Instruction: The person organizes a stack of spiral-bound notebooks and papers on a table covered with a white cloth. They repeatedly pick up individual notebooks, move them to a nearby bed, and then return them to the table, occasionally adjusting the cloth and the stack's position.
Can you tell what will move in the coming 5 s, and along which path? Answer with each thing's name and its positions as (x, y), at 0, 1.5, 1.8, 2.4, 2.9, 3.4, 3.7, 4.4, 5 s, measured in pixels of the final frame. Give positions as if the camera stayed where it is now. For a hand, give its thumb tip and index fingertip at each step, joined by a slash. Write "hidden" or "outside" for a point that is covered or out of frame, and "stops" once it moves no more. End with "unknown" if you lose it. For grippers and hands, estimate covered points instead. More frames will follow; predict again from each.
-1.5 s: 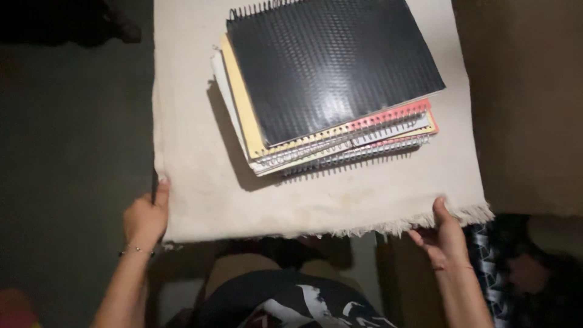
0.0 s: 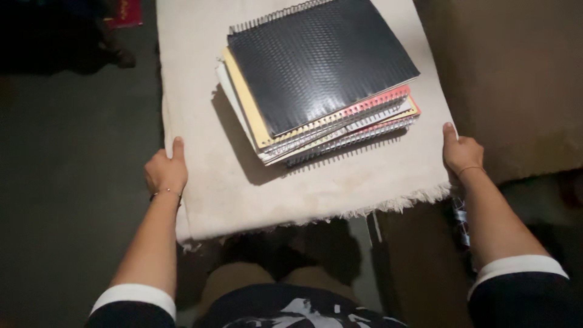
table covered with white cloth: (291, 73) (300, 32) (320, 21) stops
black-covered spiral notebook bundle: (321, 66) (321, 66) (321, 66) (321, 66) (372, 73) (393, 107) (389, 122) (392, 120) outside
left hand: (180, 139)/(172, 159) (199, 144)/(184, 162) (178, 133)/(171, 135) (192, 67)/(193, 76) (333, 57)/(336, 52) (349, 103)/(361, 86) (344, 102)/(360, 85) (356, 107)/(361, 108) outside/(294, 3)
right hand: (448, 126)/(453, 145) (426, 98)/(449, 86) (347, 79)/(378, 52) (338, 97)/(363, 75) (401, 150)/(447, 157) (401, 193)/(407, 211) (397, 207)/(403, 228) (429, 198)/(450, 209) outside

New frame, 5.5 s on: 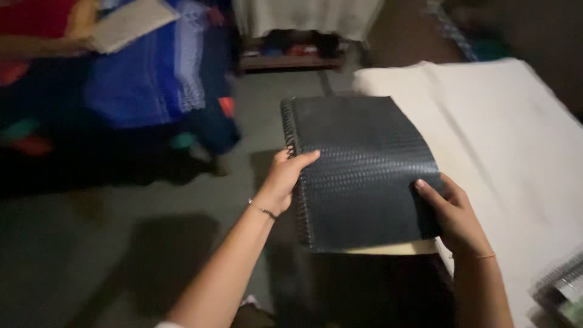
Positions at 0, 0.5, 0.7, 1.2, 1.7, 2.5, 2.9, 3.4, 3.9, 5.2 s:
black-covered spiral notebook bundle: (363, 175) (249, 157) (233, 120) (154, 13) (122, 18) outside stops
left hand: (317, 154)/(319, 156) (261, 136)/(243, 116) (197, 136)/(171, 132) (162, 71)/(171, 86) (119, 56)/(99, 51) (260, 13)/(258, 14) (431, 102)/(433, 112) (561, 212)/(555, 219) (572, 233)/(566, 237) (578, 239)/(574, 242)
right hand: (419, 184)/(414, 177) (277, 140)/(287, 128) (267, 113)/(275, 98) (188, 16)/(192, 3) (179, 46)/(191, 48) (310, 39)/(315, 42) (479, 169)/(478, 169) (559, 307)/outside outside (562, 286)/outside

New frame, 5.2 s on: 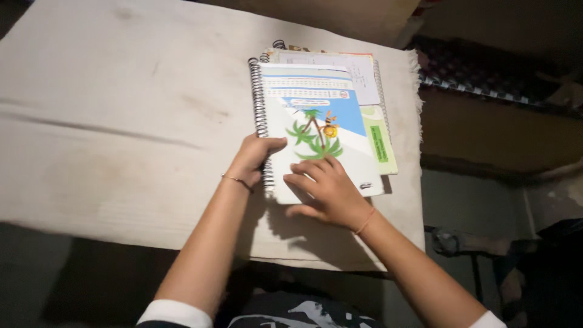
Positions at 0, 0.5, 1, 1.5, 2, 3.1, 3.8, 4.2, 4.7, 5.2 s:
palm tree spiral notebook: (314, 130) (302, 134) (303, 131) (294, 117) (305, 67) (174, 150) outside outside outside outside
left hand: (285, 140)/(290, 137) (270, 143)/(270, 137) (273, 139)/(263, 128) (259, 125)/(251, 109) (246, 84)/(241, 65) (102, 183)/(97, 158) outside outside outside outside
right hand: (297, 205)/(294, 177) (350, 166)/(365, 157) (351, 163)/(361, 154) (363, 176)/(365, 157) (388, 103)/(389, 91) (254, 123)/(219, 124) outside outside outside outside

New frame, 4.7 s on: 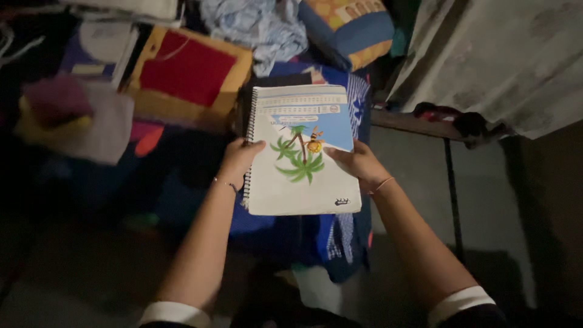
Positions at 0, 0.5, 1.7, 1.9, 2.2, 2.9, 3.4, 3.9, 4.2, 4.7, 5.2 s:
palm tree spiral notebook: (302, 150) (285, 105) hidden hidden hidden hidden hidden hidden hidden hidden hidden
left hand: (264, 142)/(265, 142) (257, 115)/(243, 103) outside outside outside outside outside outside outside outside outside
right hand: (329, 147)/(325, 139) (312, 117)/(321, 109) outside outside outside outside outside outside unknown

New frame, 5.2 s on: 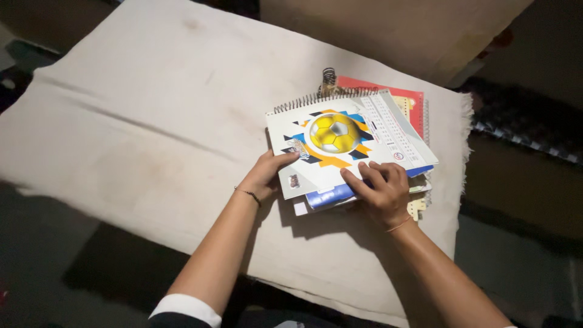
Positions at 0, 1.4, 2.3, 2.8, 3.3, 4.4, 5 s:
notebook bundle with soccer ball and green-black covers: (344, 144) outside hidden outside outside hidden hidden
leaf-patterned spiral notebook bundle: (405, 146) (405, 146) (405, 146) (405, 146) (405, 146) (405, 146) (311, 136)
left hand: (297, 155)/(299, 151) outside unknown
right hand: (350, 188)/(344, 172) outside unknown

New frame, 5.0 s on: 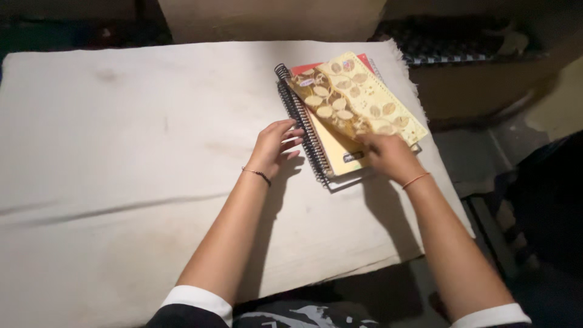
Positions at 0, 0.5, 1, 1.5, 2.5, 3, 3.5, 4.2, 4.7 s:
leaf-patterned spiral notebook bundle: (355, 105) (357, 107) (354, 115) (364, 115) (378, 69) (358, 68) (315, 130) outside hidden
left hand: (290, 122)/(295, 123) (318, 116)/(307, 115) (325, 111)/(311, 108) (292, 109)/(279, 108) (359, 98)/(340, 70) (331, 94)/(316, 69) (290, 160)/(275, 147) outside outside
right hand: (370, 151)/(357, 134) (340, 167)/(338, 145) (385, 116)/(383, 118) (399, 115)/(399, 112) (395, 94)/(390, 91) (391, 87)/(379, 78) (352, 128)/(342, 118) outside outside

